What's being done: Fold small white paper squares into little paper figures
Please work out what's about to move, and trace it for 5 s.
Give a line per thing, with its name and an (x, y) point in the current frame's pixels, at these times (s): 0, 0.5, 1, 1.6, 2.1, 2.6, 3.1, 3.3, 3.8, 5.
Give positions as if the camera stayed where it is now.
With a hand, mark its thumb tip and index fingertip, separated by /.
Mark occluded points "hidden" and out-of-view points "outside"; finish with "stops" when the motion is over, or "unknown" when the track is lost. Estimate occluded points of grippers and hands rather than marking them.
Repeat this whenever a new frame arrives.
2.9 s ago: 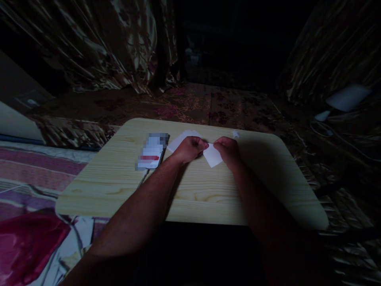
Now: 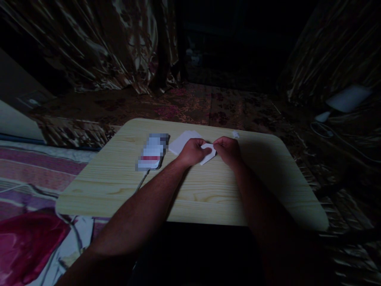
left hand: (212, 150)/(209, 151) (213, 152)/(209, 153) (214, 154)/(209, 155) (213, 153)/(209, 154) (211, 151)/(208, 152) (209, 149)/(206, 150) (208, 140)/(208, 143) (206, 138)/(206, 140) (207, 141)/(208, 138) (209, 147)/(212, 143)
right hand: (215, 146)/(213, 146) (214, 147)/(213, 148) (213, 148)/(211, 149) (212, 148)/(211, 148) (215, 148)/(212, 147) (216, 147)/(213, 146) (216, 146)/(214, 146) (214, 146)/(212, 142) (211, 146)/(213, 141) (218, 142)/(215, 138)

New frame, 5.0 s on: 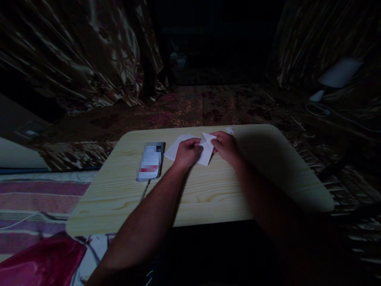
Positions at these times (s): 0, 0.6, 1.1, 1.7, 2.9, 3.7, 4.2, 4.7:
folded white paper square: (206, 149) (204, 153) (203, 155) (202, 149) (203, 156) (203, 156) (204, 158) (203, 161)
left hand: (203, 148)/(206, 143) (206, 147)/(204, 143) (204, 149)/(204, 144) (203, 143)/(199, 138) (204, 143)/(201, 145) (204, 142)/(200, 144) (204, 143)/(201, 143) (197, 139)/(193, 143)
right hand: (211, 141)/(209, 138) (210, 144)/(208, 141) (213, 145)/(211, 144) (206, 145)/(206, 145) (205, 150)/(206, 152) (204, 149)/(206, 152) (204, 150)/(206, 152) (203, 154)/(204, 156)

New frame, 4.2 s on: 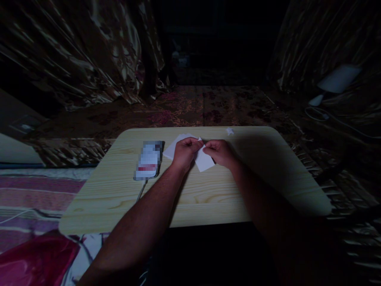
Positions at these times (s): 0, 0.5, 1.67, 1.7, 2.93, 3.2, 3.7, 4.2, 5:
folded white paper square: (204, 158) (202, 161) (207, 151) (207, 151) (202, 146) (202, 147) (204, 149) (202, 148) (204, 144)
left hand: (204, 143)/(201, 143) (197, 139)/(193, 143) (204, 144)/(201, 148) (204, 145)/(201, 148) (197, 140)/(196, 140) (196, 141)/(194, 144) (201, 143)/(197, 142) (197, 144)/(193, 142) (199, 143)/(199, 140)
right hand: (204, 150)/(205, 152) (202, 154)/(204, 156) (209, 145)/(211, 147) (209, 144)/(212, 147) (208, 146)/(207, 146) (207, 147)/(206, 145) (207, 144)/(209, 141) (210, 140)/(213, 137) (204, 145)/(208, 139)

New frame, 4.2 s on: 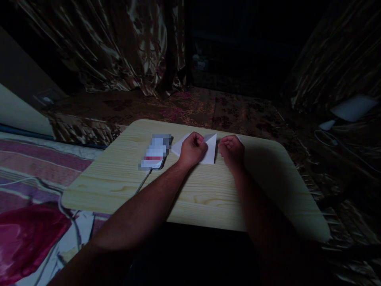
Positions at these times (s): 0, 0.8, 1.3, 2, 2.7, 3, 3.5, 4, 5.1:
folded white paper square: (210, 150) (213, 146) (212, 149) (213, 146) (212, 145) (212, 144) stops
right hand: (220, 144)/(222, 141) (213, 147)/(217, 142) (215, 148)/(217, 141) (216, 146)/(215, 143) (216, 146)/(213, 146) (216, 146)/(212, 146) (217, 146)/(212, 145) (216, 147)/(213, 147) (213, 150)/(210, 150)

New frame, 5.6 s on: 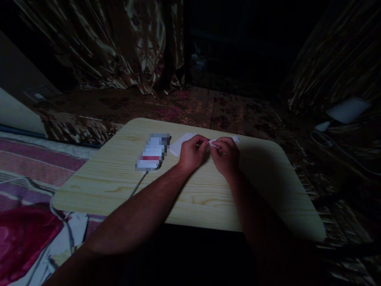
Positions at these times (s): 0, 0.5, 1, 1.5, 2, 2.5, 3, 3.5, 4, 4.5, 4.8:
folded white paper square: (213, 144) (212, 145) (212, 145) (209, 153) (212, 153) stops

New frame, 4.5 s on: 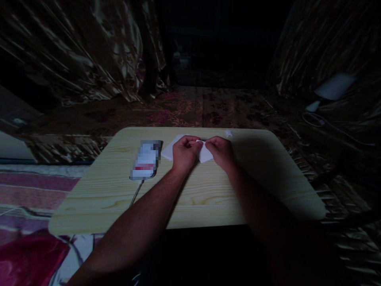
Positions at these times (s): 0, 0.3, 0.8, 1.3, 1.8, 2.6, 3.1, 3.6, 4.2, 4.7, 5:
folded white paper square: (205, 153) (205, 152) (205, 153) (205, 153) (206, 153) (206, 153) (205, 155) (205, 157) (206, 158) (204, 141) (204, 144)
left hand: (203, 142)/(199, 140) (204, 143)/(200, 141) (203, 144)/(200, 144) (201, 143)/(199, 144) (204, 144)/(201, 147) (205, 147)/(202, 148) (203, 146)/(200, 148) (201, 146)/(200, 148) (205, 150)/(199, 153) (201, 144)/(197, 143) (202, 145)/(201, 143)

